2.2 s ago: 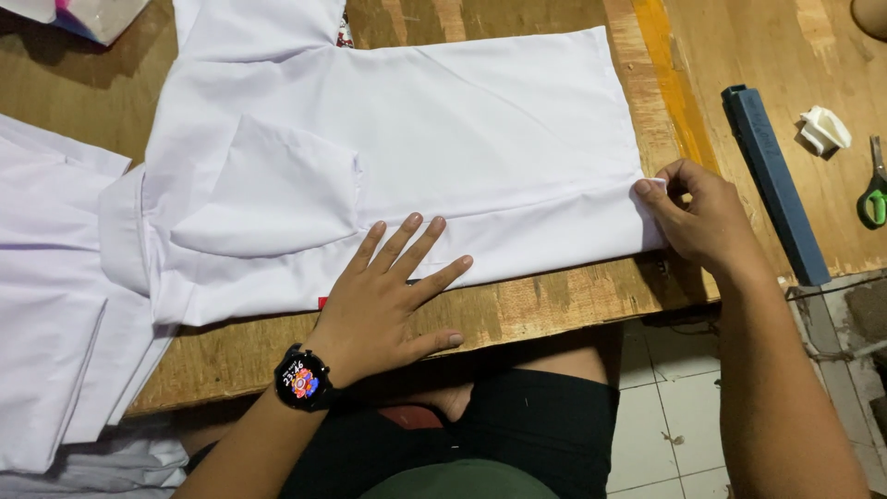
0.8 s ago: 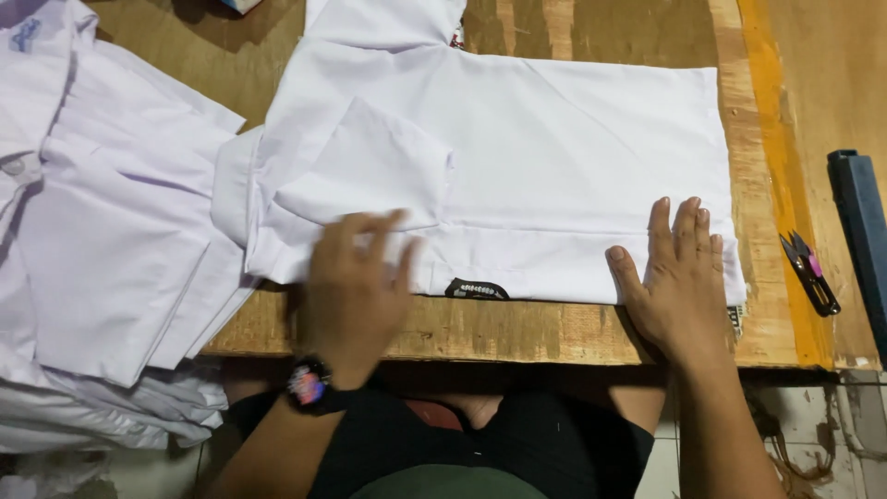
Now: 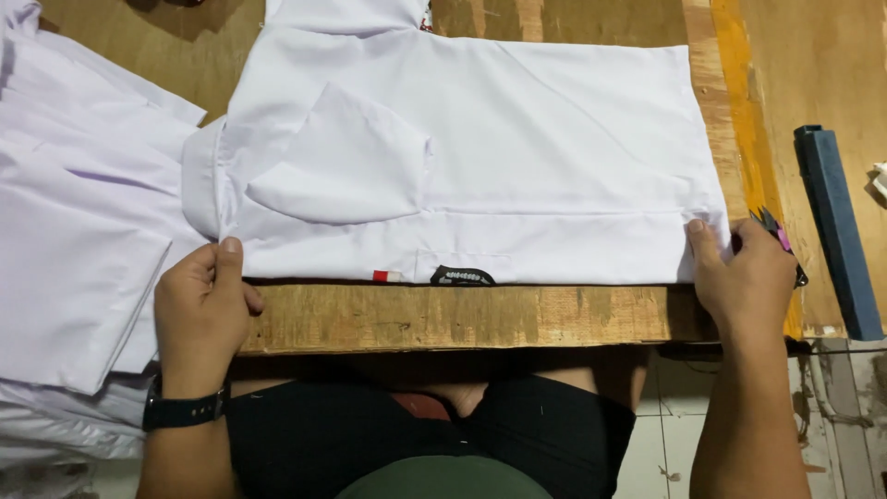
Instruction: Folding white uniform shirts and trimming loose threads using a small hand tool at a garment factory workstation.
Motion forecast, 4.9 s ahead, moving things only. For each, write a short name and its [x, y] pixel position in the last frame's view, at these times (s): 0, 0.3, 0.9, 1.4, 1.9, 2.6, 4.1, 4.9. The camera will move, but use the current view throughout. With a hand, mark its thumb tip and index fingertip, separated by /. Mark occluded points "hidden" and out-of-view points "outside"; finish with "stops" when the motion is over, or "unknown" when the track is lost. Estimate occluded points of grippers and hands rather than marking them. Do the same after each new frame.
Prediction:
white uniform shirt: [464, 159] [490, 173] [485, 171] [483, 171] [484, 171] [457, 177] [428, 171] [486, 170]
left hand: [233, 240]/[252, 288] [268, 273]/[257, 284] [498, 290]/[503, 224] [496, 292]/[501, 226] [290, 258]/[271, 244] [271, 251]/[272, 240] [253, 261]/[226, 254] [409, 231]/[364, 175]
right hand: [698, 224]/[720, 259] [722, 233]/[765, 234] [537, 287]/[577, 221] [664, 267]/[720, 220] [515, 271]/[523, 224] [366, 222]/[370, 218] [415, 347]/[433, 358] [446, 188]/[464, 184]

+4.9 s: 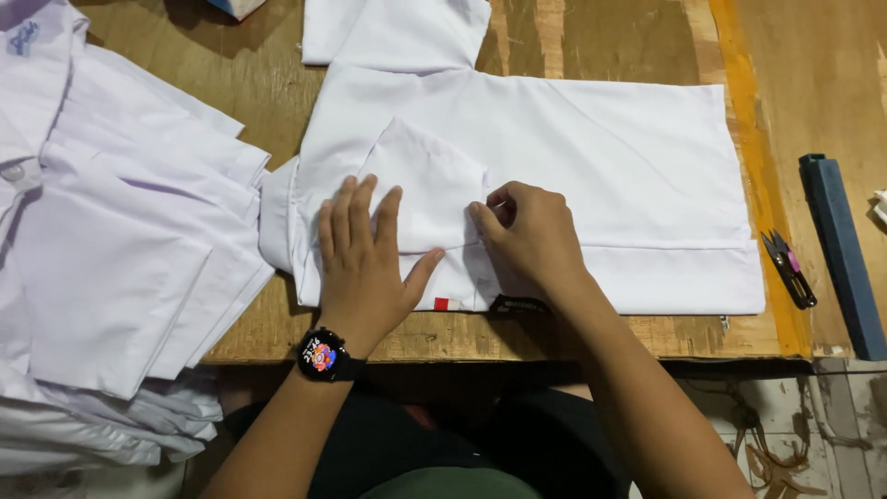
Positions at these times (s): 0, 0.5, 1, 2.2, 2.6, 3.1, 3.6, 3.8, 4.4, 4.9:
left hand: [441, 251]/[401, 196] [357, 206]/[331, 226] [328, 220]/[295, 208] [487, 330]/[474, 240] [389, 267]/[346, 206] [383, 282]/[315, 222] [386, 269]/[325, 207] [381, 219]/[362, 176] [368, 195]/[365, 177] [334, 214]/[351, 217]
right hand: [475, 210]/[491, 206] [409, 259]/[432, 195] [403, 263]/[426, 196] [649, 259]/[687, 201] [517, 269]/[538, 194] [372, 246]/[358, 177] [463, 149]/[495, 109] [451, 213]/[490, 221] [466, 236]/[493, 179] [475, 257]/[450, 237]

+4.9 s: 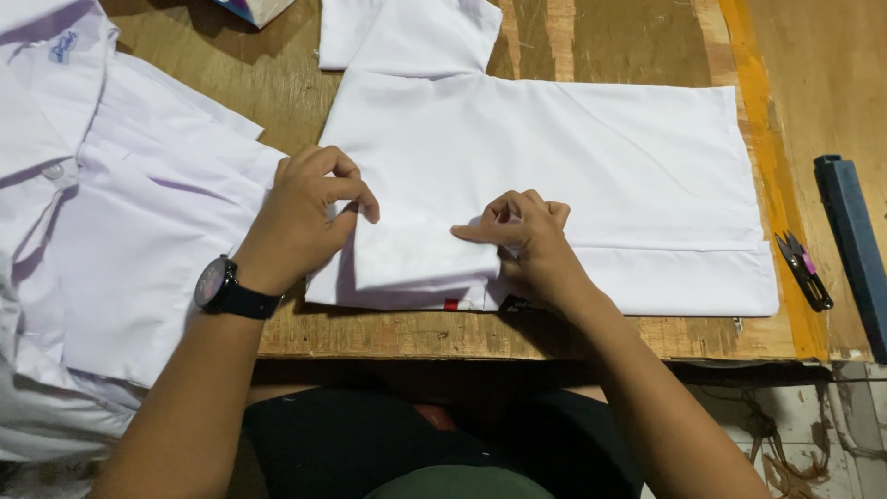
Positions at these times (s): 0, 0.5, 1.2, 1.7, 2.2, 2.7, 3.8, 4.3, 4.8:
white uniform shirt: [534, 194] [537, 196] [535, 196] [533, 195] [533, 195] [529, 193] [518, 198] [518, 195] [510, 200]
left hand: [351, 212]/[368, 214] [375, 206]/[353, 177] [426, 278]/[387, 205] [422, 287]/[384, 204] [428, 284]/[385, 203] [451, 287]/[448, 213] [482, 159]/[454, 97] [478, 152]/[428, 82] [435, 103]/[388, 64]
right hand: [487, 256]/[463, 235] [459, 275]/[450, 234] [425, 296]/[442, 227] [416, 250]/[419, 245] [447, 218]/[453, 228] [442, 304]/[448, 236] [590, 180]/[603, 125] [659, 118]/[703, 85] [632, 123]/[656, 89]

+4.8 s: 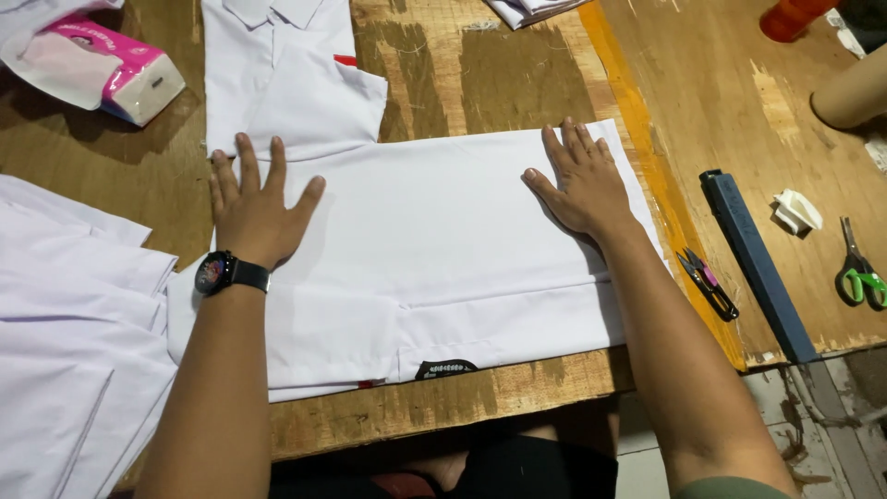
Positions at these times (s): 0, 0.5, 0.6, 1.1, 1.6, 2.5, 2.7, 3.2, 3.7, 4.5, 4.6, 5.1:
white uniform shirt: [423, 256] [435, 257] [433, 259] [436, 259] [434, 259] [437, 285] [437, 284] [447, 288] [447, 285] [435, 287] stops
left hand: [325, 179]/[278, 144] [288, 205]/[247, 147] [262, 212]/[226, 174] [241, 200]/[249, 193] [235, 202]/[246, 194] [281, 181]/[252, 180] [265, 182]/[268, 181] [203, 256]/[198, 249] [222, 233]/[200, 215] [375, 282]/[356, 212] [376, 283]/[346, 208] [210, 238]/[219, 216]
right hand: [525, 168]/[545, 131] [582, 168]/[599, 130] [596, 171]/[628, 140] [609, 160]/[614, 161] [619, 164]/[616, 148] [657, 180]/[630, 196] [626, 185]/[636, 181] [628, 178]/[653, 162] [625, 176]/[659, 154] [527, 204]/[543, 152] stops

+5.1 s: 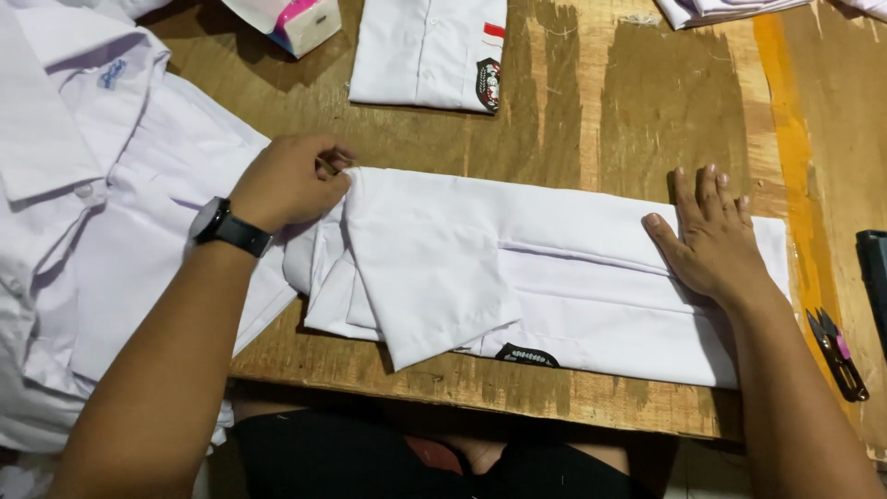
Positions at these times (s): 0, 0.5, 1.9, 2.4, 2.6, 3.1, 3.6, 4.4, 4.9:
white uniform shirt: [534, 274] [533, 274] [535, 275] [524, 278] [538, 276] [541, 273] [533, 272] [515, 265] [512, 272]
left hand: [342, 175]/[352, 157] [360, 165]/[349, 160] [473, 220]/[424, 140] [470, 218]/[429, 140] [456, 207]/[426, 122] [446, 233]/[396, 143] [447, 229]/[395, 149] [509, 267]/[513, 192] [505, 266]/[510, 192]
right hand: [650, 217]/[678, 169] [651, 216]/[680, 167] [509, 161]/[516, 179] [700, 163]/[837, 128] [548, 175]/[548, 174] [433, 195]/[425, 189] [495, 146]/[498, 169] [584, 237]/[626, 192] [758, 253]/[801, 228]

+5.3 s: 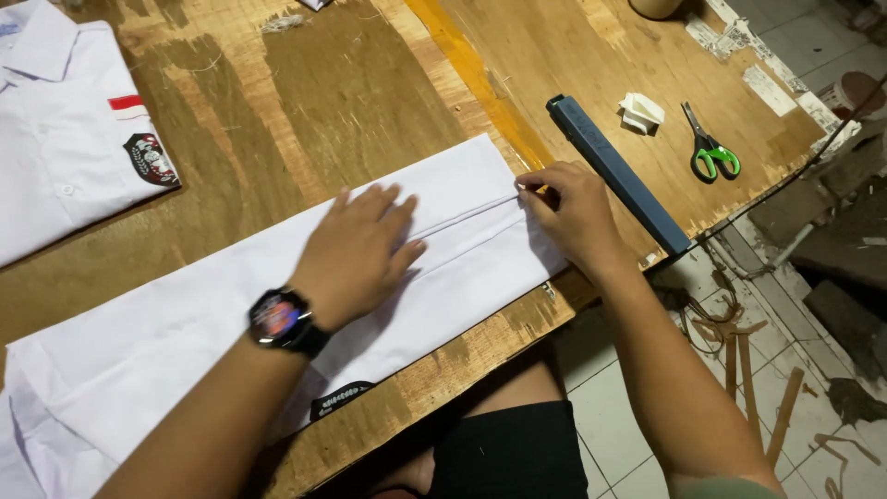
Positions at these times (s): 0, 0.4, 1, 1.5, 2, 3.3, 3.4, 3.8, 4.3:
white uniform shirt: [284, 333] [288, 319] [309, 294] [332, 285] [336, 275] [348, 265] [350, 265] [348, 267] [358, 261]
black and pink thread snips: hidden hidden hidden [578, 208] [561, 197] [525, 193] [512, 187] [526, 173] [592, 162]
left hand: [420, 249]/[411, 200] [507, 190]/[502, 153] [506, 189]/[501, 151] [508, 192]/[503, 163] [509, 182]/[505, 187] [461, 174]/[481, 131] [454, 177]/[467, 123] [464, 177]/[476, 135] [490, 176]/[504, 163]
right hand: [524, 196]/[517, 179] [517, 198]/[515, 195] [538, 174]/[538, 182] [567, 211]/[575, 196] [557, 194]/[555, 186] [519, 201]/[514, 189] [515, 200]/[515, 194] [525, 183]/[522, 185] [556, 172]/[559, 165]

